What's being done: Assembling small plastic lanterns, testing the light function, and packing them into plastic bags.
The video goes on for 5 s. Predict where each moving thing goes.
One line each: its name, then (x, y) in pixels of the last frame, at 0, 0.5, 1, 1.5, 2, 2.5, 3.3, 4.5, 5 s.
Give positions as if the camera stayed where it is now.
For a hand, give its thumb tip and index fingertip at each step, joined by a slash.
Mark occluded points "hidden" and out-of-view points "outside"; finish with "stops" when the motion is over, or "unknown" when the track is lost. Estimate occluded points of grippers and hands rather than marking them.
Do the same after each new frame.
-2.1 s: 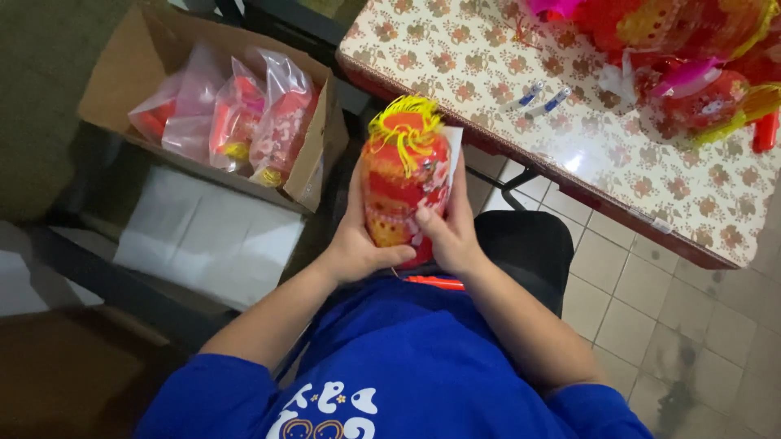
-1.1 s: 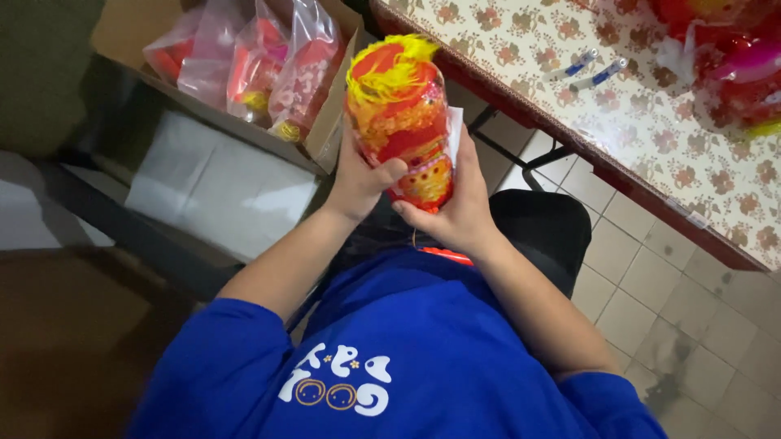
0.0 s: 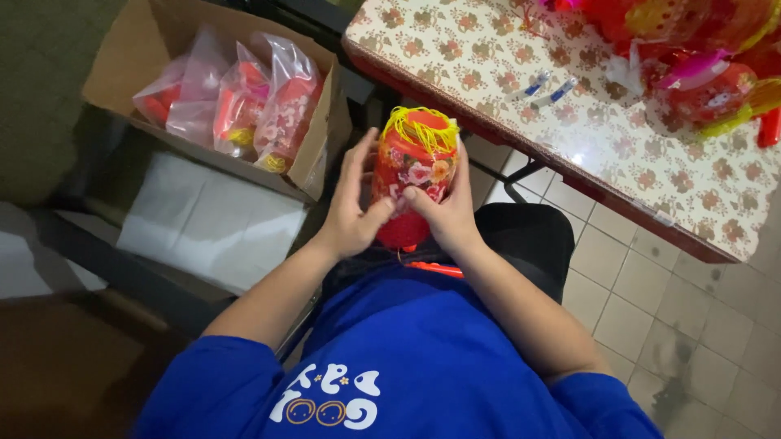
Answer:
red plastic lantern with yellow tassel: (412, 180) (400, 189) (391, 177) (382, 168) (405, 188) (411, 172) (370, 144) (331, 138) (351, 144)
white wiping tissue: (454, 126) (438, 127) hidden hidden hidden hidden (420, 162) (413, 146) (412, 143)
left hand: (398, 206)/(375, 130) (395, 236)/(372, 130) (402, 222)/(359, 123) (384, 209)/(339, 102) (369, 195)/(377, 116) (404, 244)/(380, 135) (368, 177)/(359, 122) (328, 147)/(311, 114) (325, 157)/(334, 116)
right hand: (403, 194)/(446, 130) (405, 205)/(439, 133) (398, 213)/(417, 149) (375, 234)/(407, 152) (388, 233)/(416, 138) (429, 175)/(421, 122) (381, 220)/(401, 128) (414, 159)/(415, 152) (414, 163)/(400, 159)

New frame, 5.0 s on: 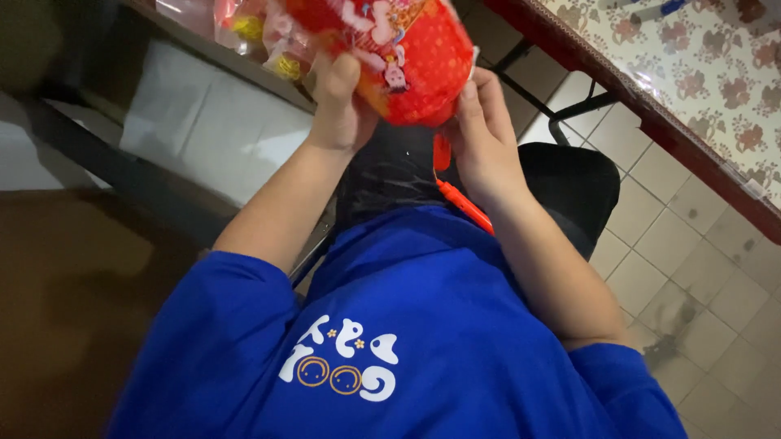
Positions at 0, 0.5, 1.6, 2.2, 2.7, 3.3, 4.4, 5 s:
red plastic lantern with yellow tassel: (390, 51) (404, 54) (359, 17) (368, 15) (372, 12) (448, 136) (439, 133) (440, 134)
white wiping tissue: (473, 59) (395, 145) outside stops
left hand: (356, 66)/(372, 6) (381, 87)/(395, 14) (336, 51)/outside (315, 32)/outside (345, 44)/outside (426, 162)/(439, 146) (284, 168)/(289, 174) (261, 139)/(264, 145)
right hand: (470, 87)/(451, 79) (459, 99)/(427, 88) (520, 71)/(518, 6) (389, 145)/(406, 102) (467, 90)/(462, 88) (479, 94)/(447, 82) (464, 124)/(485, 79) (466, 124)/(487, 79)

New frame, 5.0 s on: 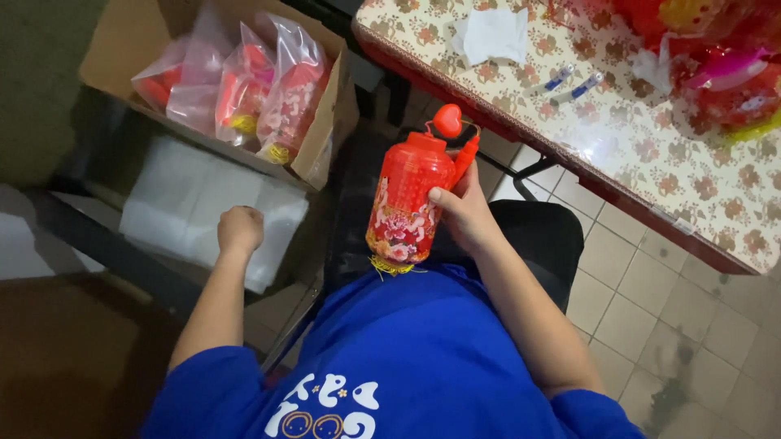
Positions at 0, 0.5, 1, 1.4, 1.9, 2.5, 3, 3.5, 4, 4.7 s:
red plastic lantern with yellow tassel: (410, 201) (415, 196) (464, 190) (486, 196) (510, 182) (545, 150) (500, 159) (476, 155) (454, 149) (456, 129)
clear plastic bag: (215, 213) (215, 213) (286, 224) (345, 165) (340, 146) (376, 208) (396, 204) (389, 190) (385, 185) (409, 162)
left hand: (254, 216)/(257, 221) (225, 208)/(224, 209) (255, 176)/(262, 195) (277, 110)/(278, 109) (306, 229)/(313, 235) (443, 200)/(435, 199) (418, 167)/(420, 172) (425, 168)/(419, 176) (405, 164)/(405, 169) (401, 189)/(397, 190)
right hand: (430, 193)/(444, 155) (437, 191)/(451, 151) (494, 188)/(495, 135) (521, 194)/(519, 143) (560, 196)/(543, 149) (594, 182)/(563, 123) (503, 178)/(615, 133) (497, 169)/(544, 149) (486, 190)/(476, 182) (455, 189)/(473, 178)

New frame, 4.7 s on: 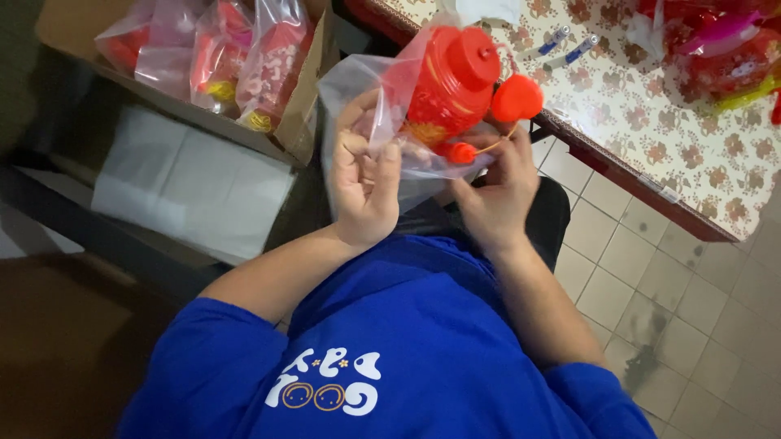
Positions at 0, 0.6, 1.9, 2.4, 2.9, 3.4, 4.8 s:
red plastic lantern with yellow tassel: (447, 88) (429, 148) (404, 128) (385, 157) (364, 173) (368, 161) (376, 151)
clear plastic bag: (397, 122) (435, 160) (423, 138) (401, 176) (362, 178) (372, 139) (404, 116)
left hand: (389, 151)/(384, 153) (387, 163)/(384, 126) (363, 72)/(346, 99) (327, 100)/(326, 132) (288, 60)/(295, 107) (228, 30)/(266, 67) (309, 119)/(311, 115)
right hand: (444, 155)/(463, 142) (453, 208)/(462, 214) (488, 207)/(498, 206) (444, 238)/(469, 132) (370, 227)/(408, 176) (455, 166)/(436, 151) (453, 150)/(441, 129)

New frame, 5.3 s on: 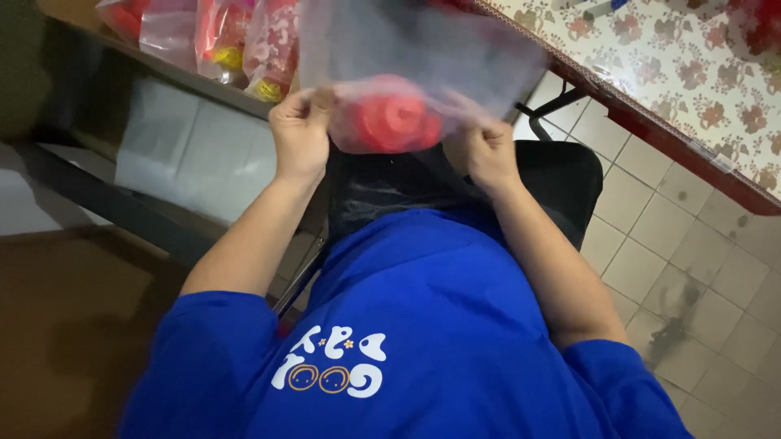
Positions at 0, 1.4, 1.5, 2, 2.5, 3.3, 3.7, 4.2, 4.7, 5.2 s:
red plastic lantern with yellow tassel: (388, 117) (398, 157) (394, 159) (390, 158) (391, 159) (418, 125) (357, 50) outside outside outside
clear plastic bag: (409, 79) (415, 122) (414, 123) (403, 135) (396, 156) (422, 126) (365, 50) outside outside outside
left hand: (327, 75)/(335, 105) (352, 115)/(351, 136) (365, 136)/(352, 139) (366, 138)/(361, 112) (371, 212)/(355, 112) (405, 168)/(383, 50) (334, 99)/(307, 10) outside outside outside
right hand: (463, 110)/(443, 119) (481, 119)/(465, 141) (474, 142)/(459, 140) (439, 200)/(440, 145) (417, 220)/(420, 130) (439, 174)/(436, 104) (399, 53)/(400, 6) outside (218, 11)/outside (230, 1)/(234, 8)

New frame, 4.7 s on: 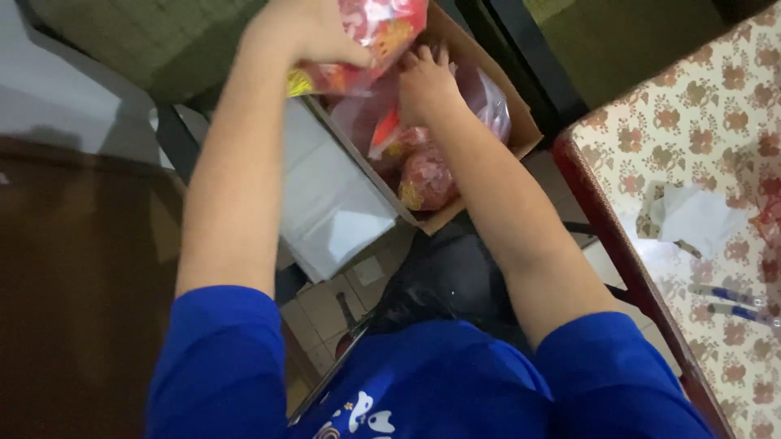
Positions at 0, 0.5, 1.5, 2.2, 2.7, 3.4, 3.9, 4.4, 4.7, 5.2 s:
red plastic lantern with yellow tassel: (364, 43) (391, 53) (425, 112) stops
clear plastic bag: (364, 43) (391, 50) (427, 101) stops
clear plastic bag: hidden hidden (311, 198) (311, 198) (319, 197) (513, 389) (565, 338) (573, 326) (565, 330) (566, 354)
left hand: (370, 66)/(337, 9) (396, 84)/outside (391, 269)/(379, 236) (366, 243)/(359, 244) (362, 220)/(359, 219) (545, 371)/(554, 353) (619, 330)/(606, 333) (617, 355)/(613, 349) (620, 429)/(618, 423) outside/(680, 397)
right hand: (406, 111)/(395, 70) (420, 109)/(416, 107) (539, 313)/(531, 300) (537, 343)/(529, 328) (534, 348)/(526, 335) (501, 340)/(537, 277) outside/(710, 388) (584, 357)/(577, 341) (566, 310)/(552, 285) (605, 305)/(529, 263)

